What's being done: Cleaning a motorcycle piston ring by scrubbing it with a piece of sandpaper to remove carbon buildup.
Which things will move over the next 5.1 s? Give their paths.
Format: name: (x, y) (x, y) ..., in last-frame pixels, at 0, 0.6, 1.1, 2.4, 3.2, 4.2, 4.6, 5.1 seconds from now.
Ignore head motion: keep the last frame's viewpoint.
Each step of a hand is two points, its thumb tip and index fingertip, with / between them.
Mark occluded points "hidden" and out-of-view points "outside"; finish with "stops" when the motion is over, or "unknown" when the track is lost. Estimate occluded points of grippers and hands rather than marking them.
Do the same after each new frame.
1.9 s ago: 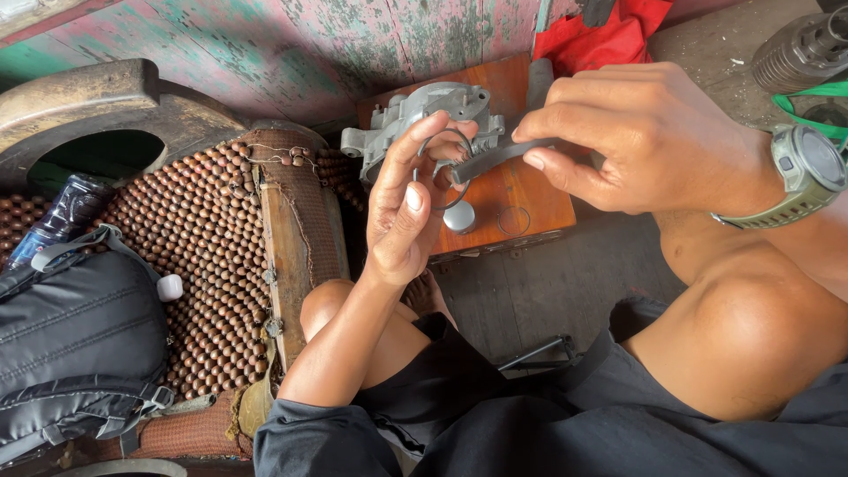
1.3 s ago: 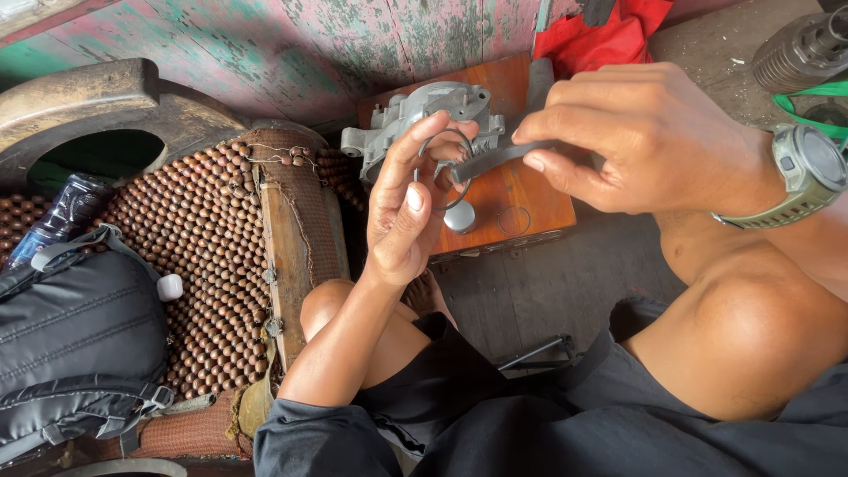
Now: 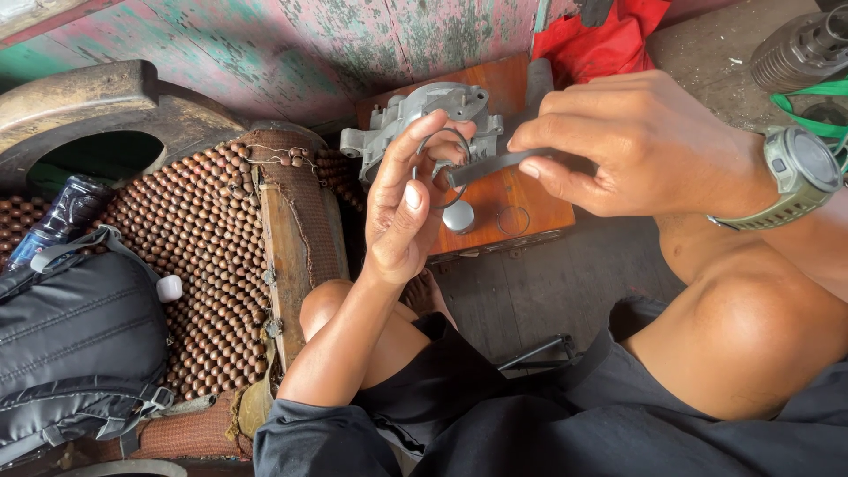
left hand: (418, 189)/(440, 120) (420, 187)/(442, 119) (421, 190)/(443, 118) (421, 188)/(443, 117) (425, 189)/(443, 119) (425, 191)/(438, 114) (438, 196)/(439, 114) (444, 201)/(440, 115)

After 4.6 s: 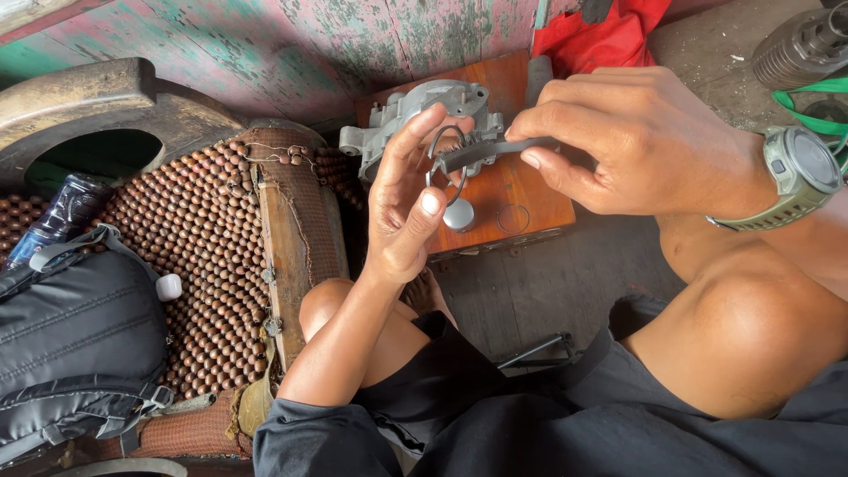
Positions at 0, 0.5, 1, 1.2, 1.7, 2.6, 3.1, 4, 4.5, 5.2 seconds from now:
thin metal piston ring: (447, 164) (449, 165) (458, 167) (466, 171) stops
left hand: (435, 196)/(437, 113) (441, 201)/(438, 114) (464, 211)/(456, 130) (477, 214)/(458, 134) (483, 214)/(455, 137) stops
right hand: (532, 142)/(521, 130) (532, 145)/(521, 133) (530, 146)/(521, 134) (531, 144)/(522, 132) (529, 146)/(523, 134) (530, 144)/(524, 131) (526, 152)/(520, 139) (524, 150)/(518, 138) (523, 157)/(516, 143) (526, 147)/(521, 137)

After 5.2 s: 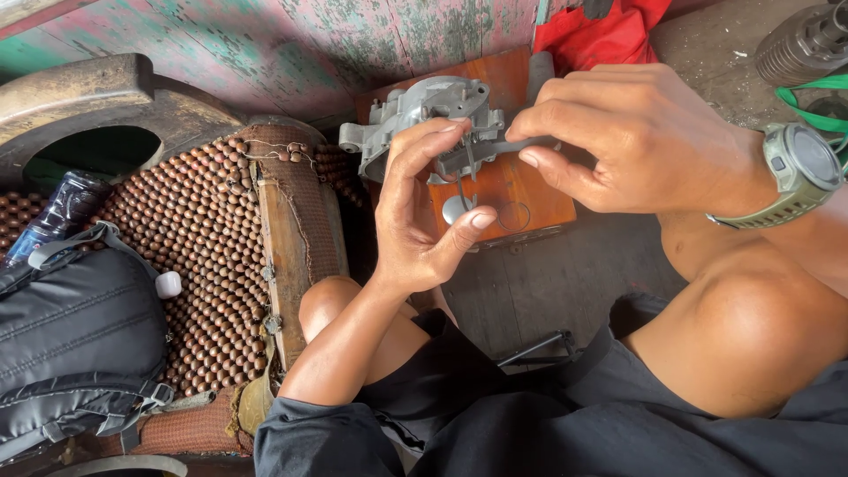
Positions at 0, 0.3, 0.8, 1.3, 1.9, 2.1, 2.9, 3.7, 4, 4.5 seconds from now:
thin metal piston ring: (469, 171) (466, 171) (467, 171) (464, 170) (464, 169) (462, 170) (452, 168) stops
left hand: (487, 212)/(456, 134) (484, 210)/(453, 132) (484, 210)/(453, 135) (484, 211)/(450, 133) (484, 214)/(451, 136) (486, 214)/(449, 133) (476, 211)/(434, 124) (467, 206)/(417, 123) (469, 208)/(420, 127) (467, 203)/(421, 119)
right hand: (527, 143)/(521, 133) (526, 146)/(520, 134) (522, 151)/(519, 138) (523, 145)/(516, 127) (523, 140)/(522, 122) (523, 140)/(527, 124) (523, 148)/(527, 128) (510, 152)/(494, 131) stops

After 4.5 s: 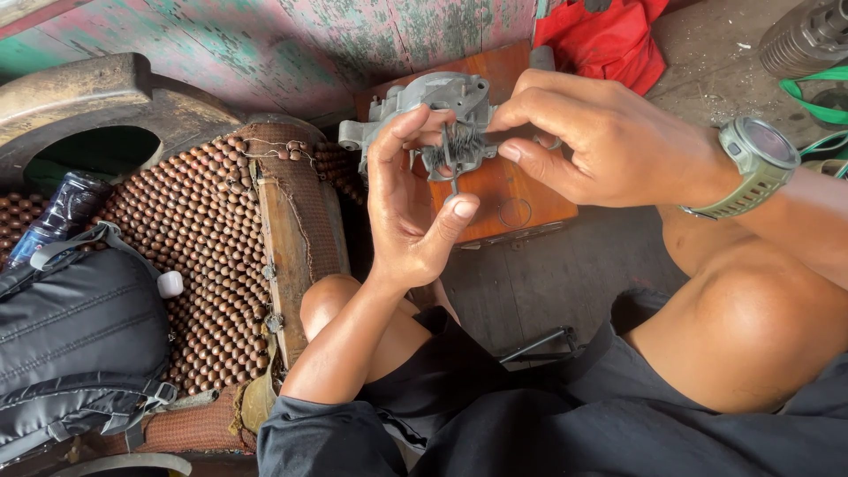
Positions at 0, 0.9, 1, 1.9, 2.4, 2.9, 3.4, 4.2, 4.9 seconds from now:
thin metal piston ring: (450, 159) (462, 161) (462, 161) (467, 165) stops
small black-handled wire brush: (488, 136) (487, 132) (488, 135) (497, 139) (498, 135) (498, 139) (497, 143) (495, 156) (496, 144)
left hand: (467, 200)/(420, 115) (483, 197)/(446, 115) (485, 197)/(446, 114) (488, 207)/(450, 118) (488, 198)/(455, 116) (490, 202)/(456, 118) (491, 202)/(452, 117) (494, 204)/(469, 128) (491, 203)/(465, 128)
right hand: (510, 147)/(497, 128) (509, 144)/(500, 122) (511, 146)/(501, 124) (519, 147)/(504, 132) (517, 145)/(504, 125) (519, 150)/(503, 133) (517, 155)/(505, 140) (517, 166)/(507, 158) (516, 160)/(509, 145)

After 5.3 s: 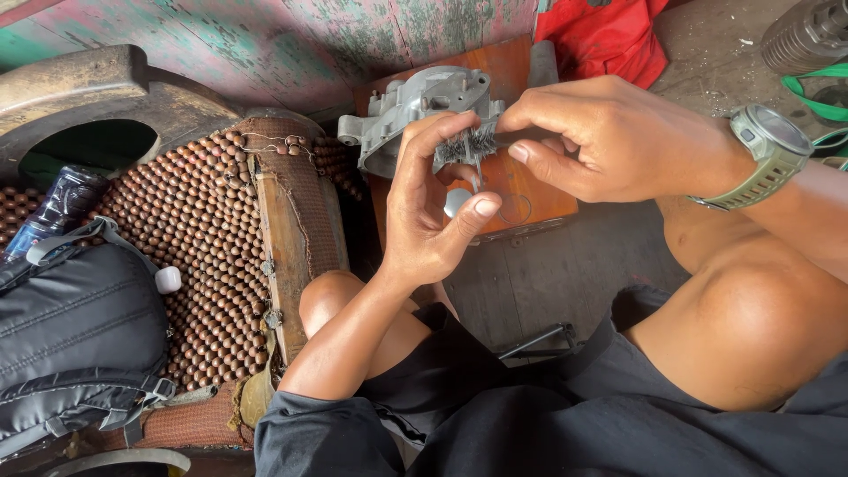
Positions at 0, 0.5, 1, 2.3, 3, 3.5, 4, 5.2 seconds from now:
small black-handled wire brush: (498, 138) (501, 137) (501, 152) (506, 163) (503, 162) (506, 145) (506, 136) (508, 168)
left hand: (493, 196)/(470, 121) (498, 200)/(468, 122) (496, 204)/(472, 133) (493, 209)/(472, 136) (490, 203)/(462, 120) (471, 200)/(469, 118) (496, 212)/(480, 126) (499, 208)/(478, 137)
right hand: (518, 151)/(508, 138) (523, 145)/(511, 130) (522, 156)/(501, 143) (522, 164)/(500, 157) (521, 165)/(497, 155) (523, 153)/(500, 140) (523, 142)/(512, 132) (526, 166)/(499, 159)

